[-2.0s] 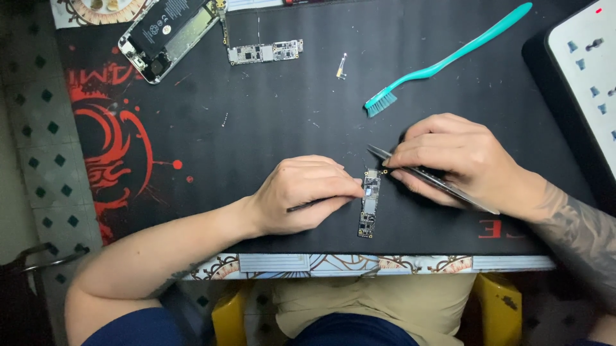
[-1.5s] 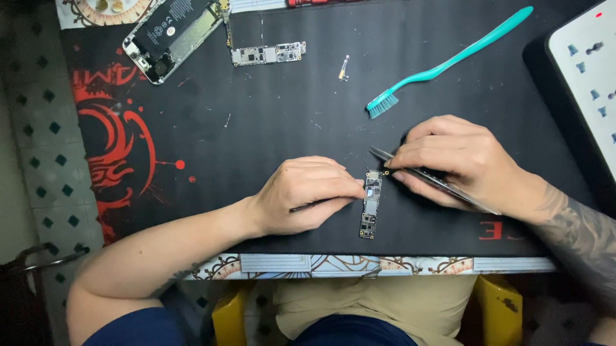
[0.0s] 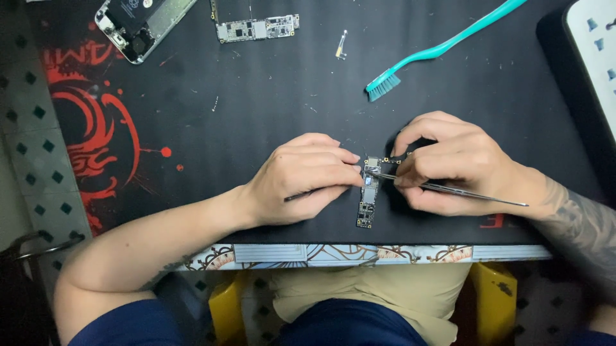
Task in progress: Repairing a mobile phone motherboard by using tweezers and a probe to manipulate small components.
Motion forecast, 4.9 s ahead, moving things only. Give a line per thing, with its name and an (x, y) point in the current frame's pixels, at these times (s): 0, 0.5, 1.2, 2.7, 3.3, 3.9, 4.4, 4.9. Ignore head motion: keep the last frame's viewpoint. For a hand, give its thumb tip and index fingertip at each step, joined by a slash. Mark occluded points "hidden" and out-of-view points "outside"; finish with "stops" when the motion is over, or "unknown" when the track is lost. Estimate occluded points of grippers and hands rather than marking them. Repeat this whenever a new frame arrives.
metal tweezers: (449, 190) (450, 197) (446, 201) (444, 203) (454, 192) (443, 205) stops
right hand: (399, 185)/(416, 191) (398, 190)/(409, 197) (398, 197)/(404, 199) (400, 207)/(401, 201) (402, 191)/(411, 191) (396, 206)/(401, 203) stops

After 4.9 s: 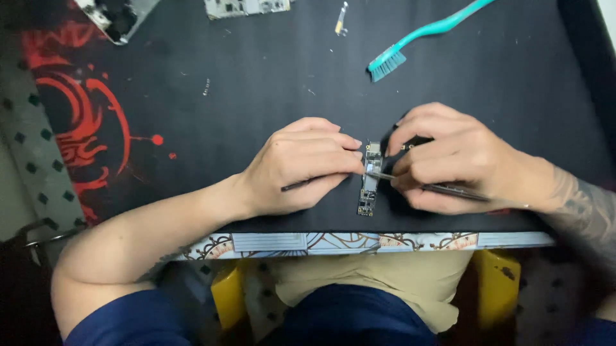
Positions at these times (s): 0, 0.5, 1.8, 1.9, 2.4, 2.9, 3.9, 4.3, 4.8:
metal tweezers: (448, 190) (460, 186) (461, 189) (461, 188) (459, 190) (461, 190) (462, 193) stops
thin dark metal probe: (313, 180) (312, 188) (313, 189) (313, 189) (312, 189) (313, 189) (315, 190) (316, 196) (316, 196)
left hand: (349, 166)/(360, 170) (348, 171)/(361, 181) (351, 176)/(362, 183) (351, 176)/(362, 184) (350, 173)/(361, 184) (349, 174)/(360, 186) (350, 174)/(364, 182) (353, 181)/(366, 188) (351, 183)/(367, 188)
right hand: (400, 190)/(402, 190) (407, 183)/(412, 187) (406, 186)/(415, 184) (406, 183)/(416, 185) (406, 186)/(415, 184) (408, 189)/(416, 187) (407, 184)/(423, 192) (409, 182)/(433, 193) (408, 192)/(427, 196)

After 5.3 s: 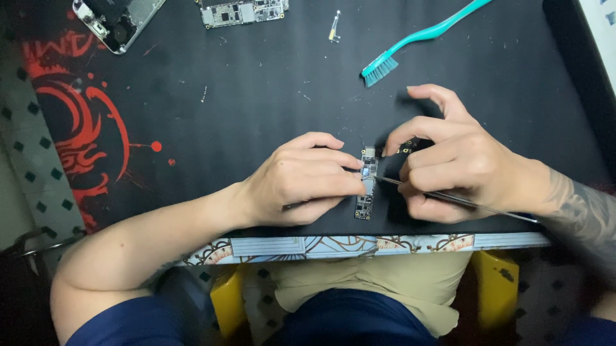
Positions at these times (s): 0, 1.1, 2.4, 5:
metal tweezers: (456, 200) (455, 200) (455, 200) (454, 164)
right hand: (400, 196)/(423, 197) (399, 194)/(421, 198) (402, 197)/(425, 197) (409, 156)/(414, 149)

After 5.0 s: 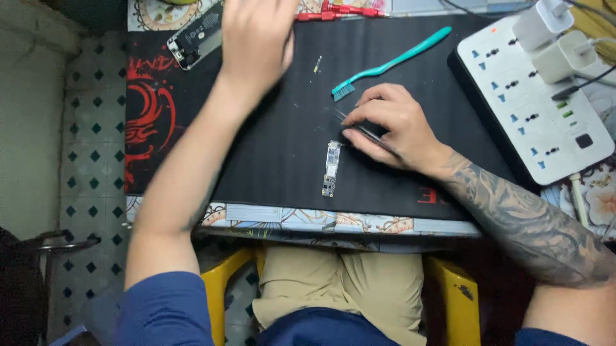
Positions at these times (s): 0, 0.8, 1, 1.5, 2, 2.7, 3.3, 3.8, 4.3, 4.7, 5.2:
right hand: (346, 130)/(348, 125) (343, 142)/(354, 146) (344, 145)/(353, 150) (343, 143)/(355, 150) (344, 144)/(352, 148) (346, 146)/(358, 149) (347, 144)/(358, 148) (347, 145)/(357, 149) (347, 146)/(358, 149) (349, 145)/(358, 148) (344, 149)/(358, 154)

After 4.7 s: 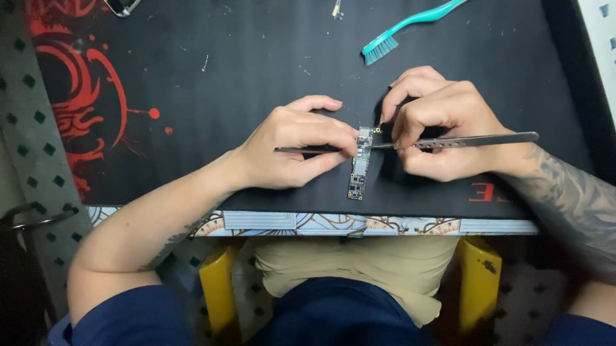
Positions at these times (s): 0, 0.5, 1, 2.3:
metal tweezers: (452, 142) (446, 153) stops
right hand: (398, 145)/(416, 153) (393, 152)/(416, 162) (390, 156)/(415, 164) (389, 157)/(410, 167)

